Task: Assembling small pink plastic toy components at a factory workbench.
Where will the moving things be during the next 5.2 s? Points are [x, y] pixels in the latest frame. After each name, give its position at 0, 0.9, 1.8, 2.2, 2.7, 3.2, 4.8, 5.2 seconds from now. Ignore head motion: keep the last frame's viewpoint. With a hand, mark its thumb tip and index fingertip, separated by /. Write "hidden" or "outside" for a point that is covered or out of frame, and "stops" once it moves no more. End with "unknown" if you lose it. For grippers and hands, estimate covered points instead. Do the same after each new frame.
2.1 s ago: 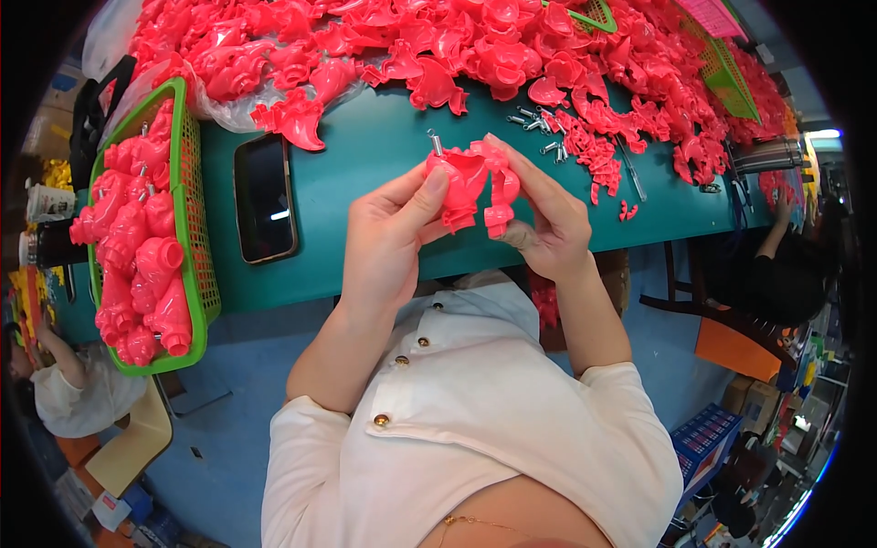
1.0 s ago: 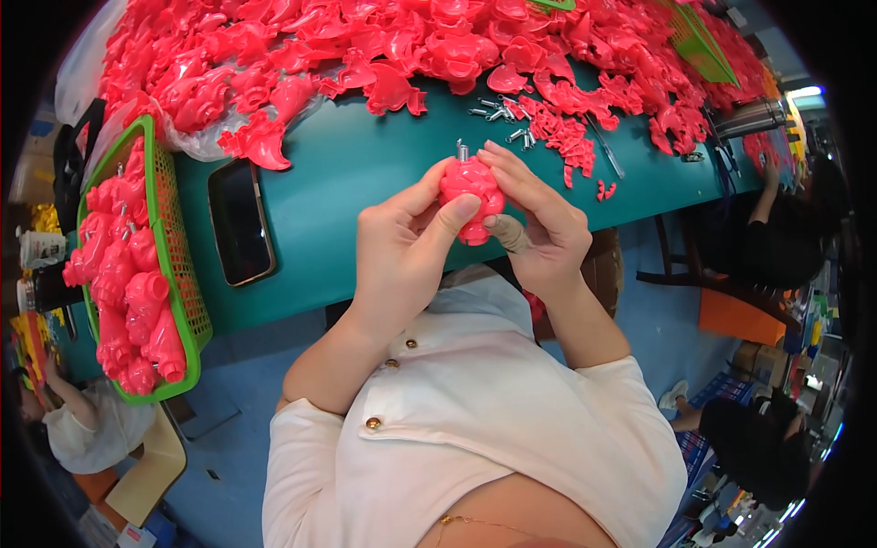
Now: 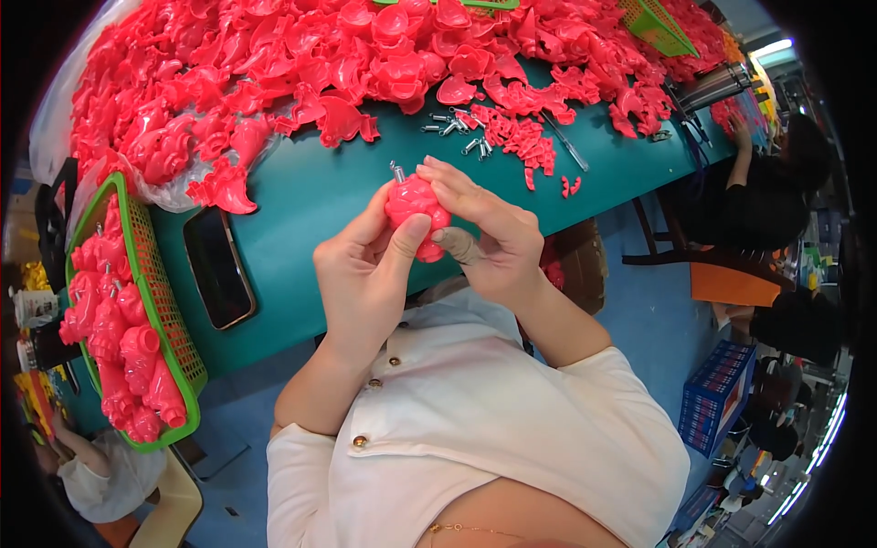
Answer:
pink toy shell with metal spring: [408, 208] [409, 219] [403, 236] [403, 237] [401, 240] [419, 232] [82, 339] [70, 334]
pink toy shell half: [430, 212] [436, 217] [424, 225] [423, 227] [423, 228] [425, 211] [73, 329] hidden
left hand: [423, 218]/[410, 177] [424, 220]/[412, 181] [430, 255]/[399, 194] [425, 259]/[400, 207] [427, 266]/[391, 204] [427, 267]/[392, 199] [113, 353]/[87, 357] [114, 260]/[94, 269]
right hand: [434, 242]/[432, 188] [443, 250]/[442, 190] [425, 242]/[413, 201] [417, 248]/[410, 208] [437, 221]/[420, 201] [454, 239]/[424, 182] [409, 291]/[409, 118] [394, 255]/[375, 212]

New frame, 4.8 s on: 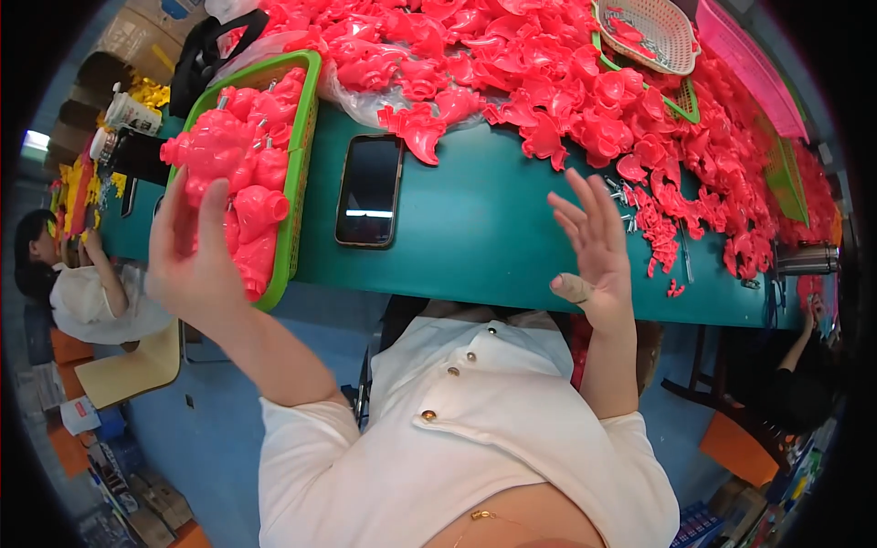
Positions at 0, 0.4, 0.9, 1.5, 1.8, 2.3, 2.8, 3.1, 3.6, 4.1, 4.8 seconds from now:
pink toy shell with metal spring: [212, 153] [185, 146] [206, 140] stops
curved pink toy shell half: [417, 130] [417, 130] [417, 130] [519, 220] [532, 282] [542, 299] [547, 294] [546, 297] [545, 278] [545, 250] [551, 249]
small metal spring: hidden hidden hidden hidden [603, 183] [586, 218] [563, 261] [558, 253] [550, 242] [543, 214] [554, 214]
oval pink plastic piece: [632, 169] [632, 169] [632, 169] [632, 169] [632, 169] [632, 169] [632, 169] [632, 169] [632, 169] [605, 194] [551, 244]
left hand: [241, 187]/[206, 172] [279, 117]/[249, 111] [411, 141]/[422, 110] [518, 199]/[518, 189] [534, 253]/[541, 252] [547, 271]/[557, 274] [550, 270]/[560, 273] [548, 280]/[557, 281] [538, 253]/[550, 252] [518, 222]/[549, 225] [525, 223]/[552, 216]
right hand: [560, 297]/[611, 173] [549, 266]/[548, 226] [553, 252]/[548, 232] [606, 192]/[609, 181] [598, 194]/[600, 183] [567, 272]/[559, 262] [567, 267]/[562, 254] [561, 274]/[555, 269] [630, 181]/[638, 165] [637, 175]/[644, 168] [558, 257]/[561, 237]

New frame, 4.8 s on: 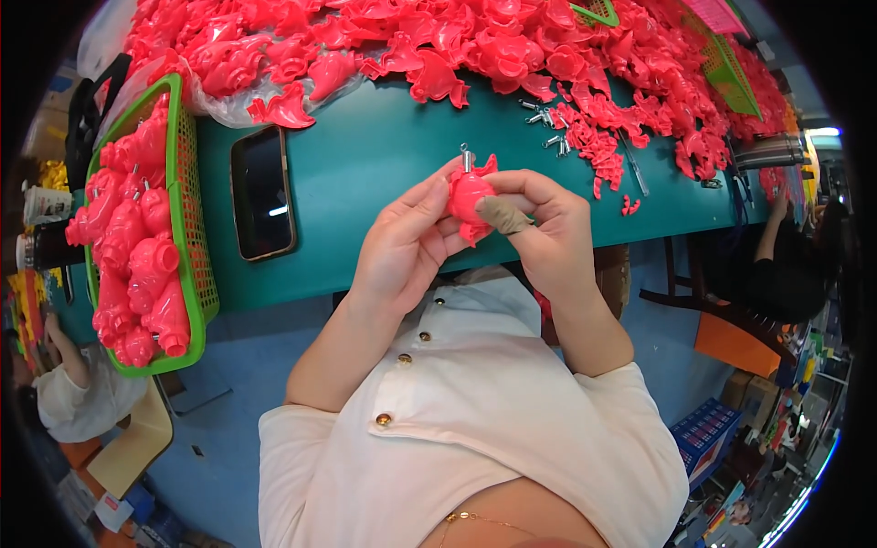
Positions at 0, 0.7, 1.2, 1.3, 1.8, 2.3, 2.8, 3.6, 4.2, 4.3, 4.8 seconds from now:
curved pink toy shell half: [473, 199] [476, 196] [480, 185] [483, 187] [470, 194] [471, 203] [473, 202] [471, 210] [478, 228] [481, 228] [462, 201]
small metal spring: [466, 159] [469, 159] [463, 161] [464, 163] [442, 153] [447, 160] [451, 161] [457, 166] [472, 184] [474, 186] [444, 158]
oval pink plastic piece: [467, 196] [471, 196] [467, 197] [470, 199] [447, 192] [447, 200] [449, 196] [458, 201] [471, 220] [474, 221] [440, 198]
small ridged pink plastic strip: hidden hidden hidden hidden hidden hidden [522, 144] [478, 181] [489, 199] [491, 199] [467, 170]
left hand: [432, 180]/[465, 162] [442, 180]/[471, 164] [456, 191]/[469, 164] [462, 193]/[472, 163] [425, 188]/[461, 178] [426, 196]/[463, 186] [427, 189]/[467, 188] [437, 193]/[467, 187] [458, 211]/[477, 195] [457, 210]/[479, 197] [419, 186]/[457, 187]
right hand: [481, 208]/[480, 183] [475, 213]/[482, 190] [473, 223]/[479, 185] [476, 224]/[481, 184] [563, 121]/[569, 116] [557, 116]/[561, 111] [529, 147]/[518, 116] [495, 191]/[491, 176] [488, 204]/[491, 200] [488, 206]/[491, 201] [670, 119]/[673, 108]

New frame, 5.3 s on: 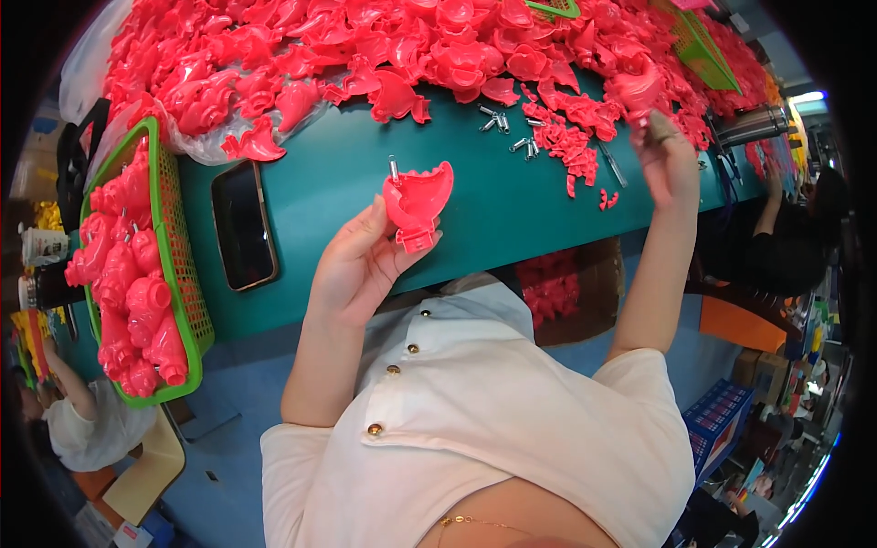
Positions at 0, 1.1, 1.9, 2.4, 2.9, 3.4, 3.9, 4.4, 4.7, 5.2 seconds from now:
curved pink toy shell half: [419, 203] [423, 191] [439, 194] [432, 203] [431, 209] [448, 216] [437, 212] [464, 206] [458, 224] [450, 241]
small metal spring: [393, 170] [386, 160] [405, 158] [414, 161] [421, 166] [442, 172] [428, 170] [491, 164] [493, 195] [457, 239]
oval pink plastic piece: [393, 204] [396, 192] [417, 194] hidden hidden hidden hidden hidden hidden hidden
pink toy shell half: [637, 90] [500, 170] [481, 189] [450, 208] [450, 213] [468, 218] [454, 209] [463, 190] [459, 208] [463, 228]
left hand: [372, 198]/[415, 191] [376, 195]/[412, 181] [399, 192]/[427, 172] [418, 199]/[431, 170] [446, 222]/[437, 176] [460, 228]/[452, 179] [482, 246]/[448, 177] [468, 241]/[440, 167] [457, 253]/[443, 198] [447, 263]/[442, 212]
right hand: [647, 121]/[636, 109] [513, 227]/[508, 128] [486, 244]/[481, 143] [466, 251]/[455, 168] [465, 256]/[453, 181] [468, 249]/[473, 194] [467, 233]/[460, 184] [480, 214]/[473, 161] [475, 237]/[462, 186] [451, 256]/[447, 213]

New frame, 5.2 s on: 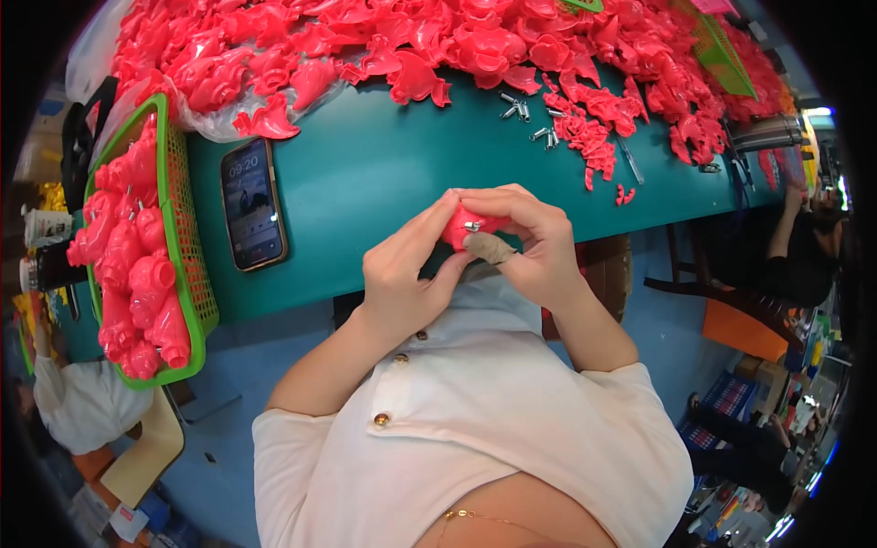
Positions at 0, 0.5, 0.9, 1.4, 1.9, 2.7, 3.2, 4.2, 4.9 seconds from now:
curved pink toy shell half: [465, 229] [460, 234] [462, 228] [489, 223] [264, 168] [120, 170] stops
small metal spring: [473, 226] [463, 228] [467, 222] [537, 201] hidden hidden hidden hidden hidden
pink toy shell half: [480, 215] [475, 222] [478, 214] [493, 206] [253, 151] hidden hidden hidden hidden
curved pink toy shell half: [417, 79] [417, 79] [417, 79] [417, 79] [417, 79] [417, 79] [413, 87] [467, 225] [479, 236]
small metal spring: hidden hidden hidden hidden hidden hidden hidden [505, 121] [476, 201]
left hand: [461, 250]/[459, 199] [452, 251]/[450, 202] [468, 251]/[451, 194] [471, 257]/[463, 203] [272, 230]/[217, 207] [117, 192]/[98, 160] [402, 91]/[365, 79] [456, 210]/[460, 198] [468, 212]/[477, 204]
right hand: [466, 243]/[463, 200] [457, 236]/[461, 210] [485, 235]/[474, 201] [524, 252]/[503, 180] [506, 206]/[501, 139] [494, 210]/[482, 193] [501, 145]/[499, 132] [517, 117]/[512, 111] [480, 203]/[481, 196]

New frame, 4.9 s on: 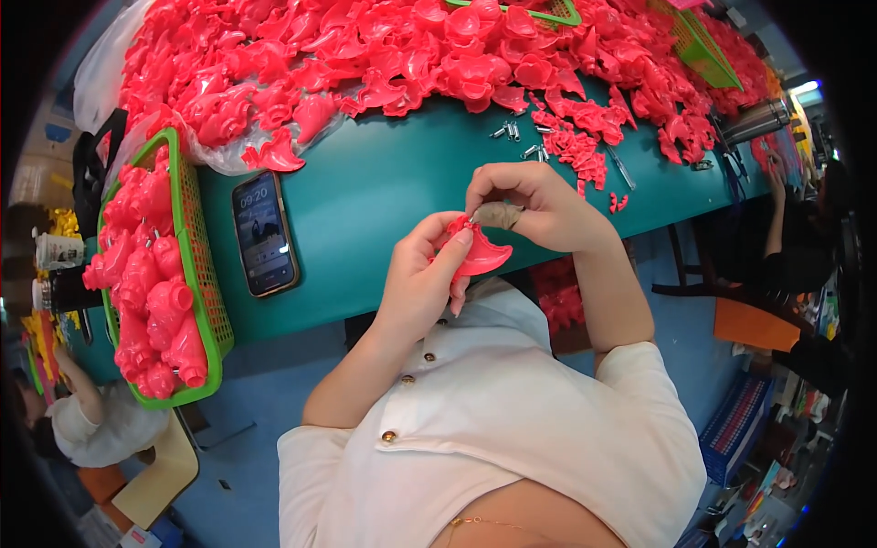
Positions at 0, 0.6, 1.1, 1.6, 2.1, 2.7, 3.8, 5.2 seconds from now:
curved pink toy shell half: [478, 252] [479, 249] [447, 237] [452, 234] [455, 242] [467, 241] [446, 218] [451, 211]
small metal spring: [473, 219] [444, 208] [417, 198] [426, 195] [434, 195] [445, 200] [418, 191] [435, 182]
small ridged pink plastic strip: hidden hidden hidden [515, 130] [452, 202] [467, 213] [441, 190] hidden
oval pink plastic piece: [510, 99] [510, 99] [510, 99] [510, 99] [510, 99] [510, 99] hidden [442, 221]
left hand: [466, 230]/[476, 223] [459, 232]/[469, 221] [411, 204]/[445, 201] [416, 199]/[460, 197] [421, 200]/[467, 207] [455, 206]/[471, 203] [399, 190]/[445, 180] [410, 197]/[449, 178]
right hand: [477, 221]/[477, 214] [470, 202]/[456, 193] [546, 120]/[541, 109] [530, 135]/[519, 125] [476, 215]/[460, 200] [479, 223]/[471, 215] [516, 97]/[523, 86] [459, 240]/[460, 201]

